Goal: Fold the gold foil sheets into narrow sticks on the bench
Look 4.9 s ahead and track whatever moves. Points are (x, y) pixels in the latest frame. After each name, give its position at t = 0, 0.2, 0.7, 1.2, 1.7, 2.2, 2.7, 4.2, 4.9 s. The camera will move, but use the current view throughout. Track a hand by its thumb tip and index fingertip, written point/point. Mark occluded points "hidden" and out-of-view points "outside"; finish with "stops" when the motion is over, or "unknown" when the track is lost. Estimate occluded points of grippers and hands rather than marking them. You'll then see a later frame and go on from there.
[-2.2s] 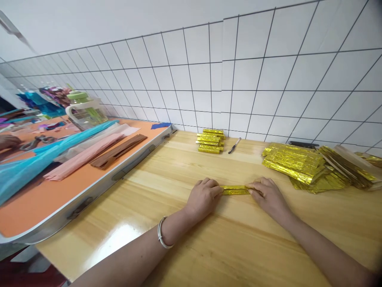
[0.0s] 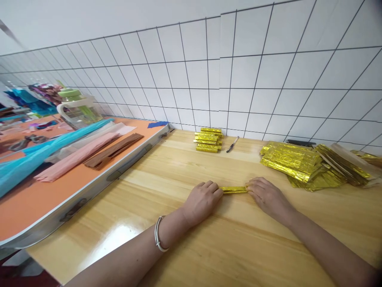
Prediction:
gold foil sheet: (234, 190) (234, 196) (231, 195) (232, 196) (234, 195) (245, 190) (248, 192) (246, 184) (244, 182)
left hand: (220, 196)/(219, 197) (219, 199)/(219, 201) (219, 193)/(218, 195) (218, 196)/(215, 196) (218, 192)/(219, 192) (238, 191)/(236, 192) (243, 195)/(243, 195) (235, 182)/(232, 185) (228, 177)/(231, 181)
right hand: (251, 192)/(246, 191) (252, 197)/(249, 199) (248, 195)/(251, 199) (248, 196)/(248, 196) (250, 197)/(253, 203) (255, 193)/(255, 195) (253, 194)/(255, 200) (258, 189)/(262, 194) (261, 190)/(264, 195)

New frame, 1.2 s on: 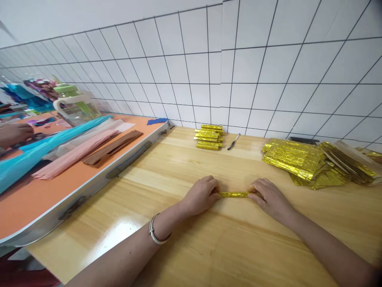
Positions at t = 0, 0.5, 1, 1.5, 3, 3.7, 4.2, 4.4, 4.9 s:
gold foil sheet: (233, 195) (235, 193) (247, 188) (250, 191) (248, 183) (246, 180) (246, 180) (251, 179) (265, 192)
left hand: (219, 194)/(217, 194) (219, 190)/(221, 190) (240, 190)/(237, 191) (245, 193)/(245, 193) (236, 180)/(233, 183) (229, 175)/(232, 179) (232, 176)/(227, 180) (238, 179)/(229, 184) (252, 208)/(242, 212)
right hand: (250, 195)/(250, 194) (253, 195)/(255, 202) (257, 192)/(258, 194) (255, 192)/(257, 199) (260, 187)/(264, 192) (263, 188)/(266, 193) (264, 187)/(270, 193) (271, 180)/(275, 191) (286, 178)/(291, 193)

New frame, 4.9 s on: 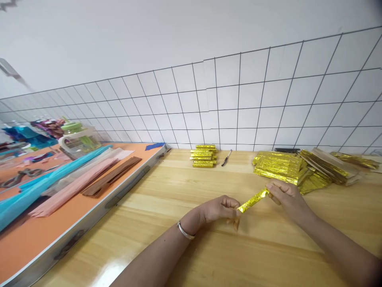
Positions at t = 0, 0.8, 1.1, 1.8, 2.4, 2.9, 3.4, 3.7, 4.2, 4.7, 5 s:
gold foil sheet: (253, 201) (251, 196) (252, 197) (257, 205) (256, 211) (250, 236) (257, 211) (260, 204) (262, 198) stops
left hand: (243, 216)/(236, 223) (251, 202)/(248, 213) (252, 204)/(249, 216) (256, 212)/(252, 222) (261, 222)/(249, 227) (261, 219)/(255, 231) (259, 213)/(261, 227) (259, 214)/(260, 224) (256, 212)/(257, 222) (255, 211)/(254, 222) (257, 213)/(249, 228)
right hand: (268, 185)/(275, 198) (256, 196)/(257, 204) (253, 198)/(256, 208) (260, 193)/(260, 203) (260, 191)/(263, 207) (252, 203)/(266, 214) (265, 190)/(275, 204) (269, 184)/(277, 199) (273, 180)/(279, 194) (273, 182)/(279, 194) (275, 180)/(287, 194)

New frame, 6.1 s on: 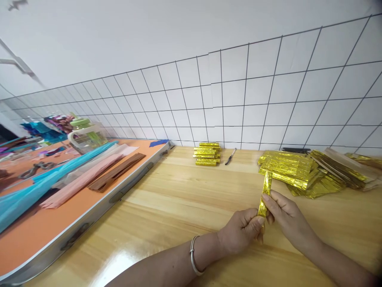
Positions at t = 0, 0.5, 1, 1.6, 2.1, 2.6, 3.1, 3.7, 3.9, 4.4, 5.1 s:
gold foil sheet: (264, 199) (284, 215) (262, 201) (244, 196) (244, 193) (243, 196) (243, 197) (247, 189) (254, 192) (256, 197) (241, 221)
left hand: (264, 220)/(267, 231) (271, 237)/(259, 246) (248, 214)/(241, 219) (231, 182)/(230, 188) (249, 198)/(249, 198) (239, 188)/(236, 190) (232, 182)/(231, 187) (233, 184)/(230, 188) (240, 196)/(235, 199) (245, 206)/(238, 210) (255, 216)/(249, 222)
right hand: (264, 196)/(270, 212) (290, 176)/(285, 185) (274, 194)/(271, 192) (257, 211)/(269, 220) (252, 207)/(261, 217) (251, 211)/(262, 219) (252, 211)/(264, 220) (265, 194)/(266, 204) (272, 187)/(269, 192) (274, 187)/(277, 197) (254, 208)/(259, 218)

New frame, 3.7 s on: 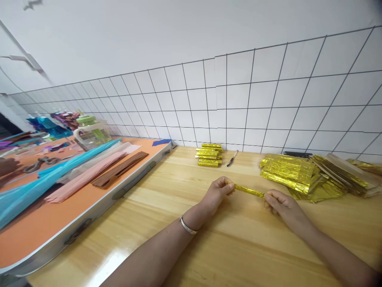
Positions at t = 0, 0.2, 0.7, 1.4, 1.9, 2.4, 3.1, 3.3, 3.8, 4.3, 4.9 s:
gold foil sheet: (249, 191) (255, 194) (258, 199) (243, 222) (249, 208) (258, 199) (261, 200) (261, 200) (264, 193) (267, 200) (265, 198)
left hand: (235, 186)/(232, 190) (242, 197)/(236, 200) (246, 208)/(239, 211) (257, 218)/(250, 224) (257, 211)/(252, 219) (251, 204)/(248, 212) (250, 208)/(249, 215) (250, 208)/(249, 214) (256, 204)/(257, 209) (262, 213)/(258, 218) (255, 207)/(251, 215)
right hand: (267, 197)/(267, 206) (273, 190)/(270, 195) (276, 190)/(278, 200) (255, 210)/(260, 220) (261, 203)/(264, 213) (274, 192)/(278, 201) (276, 192)/(283, 201) (276, 191)/(280, 200) (262, 198)/(259, 200) (274, 189)/(277, 199) (280, 185)/(279, 192)

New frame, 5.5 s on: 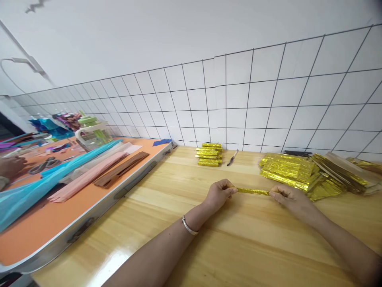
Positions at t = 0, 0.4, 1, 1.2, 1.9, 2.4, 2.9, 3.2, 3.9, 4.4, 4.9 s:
gold foil sheet: (253, 191) (256, 190) (263, 197) (259, 198) (256, 198) (255, 197) (256, 197) (254, 199) (249, 210) (247, 216) (250, 214)
left hand: (237, 189)/(234, 193) (239, 190)/(234, 198) (254, 215)/(251, 216) (259, 216)/(254, 216) (248, 205)/(244, 200) (245, 200)/(246, 202) (249, 204)/(247, 204) (248, 201)/(247, 204) (245, 200)/(250, 186) (244, 198)/(244, 193) (244, 196)/(242, 191)
right hand: (272, 193)/(275, 201) (275, 187)/(276, 194) (263, 195)/(262, 199) (259, 200)/(259, 206) (258, 202)/(259, 212) (259, 199)/(260, 212) (259, 200)/(261, 213) (261, 198)/(261, 207) (256, 208)/(256, 215) (255, 211)/(259, 221) (257, 208)/(260, 218)

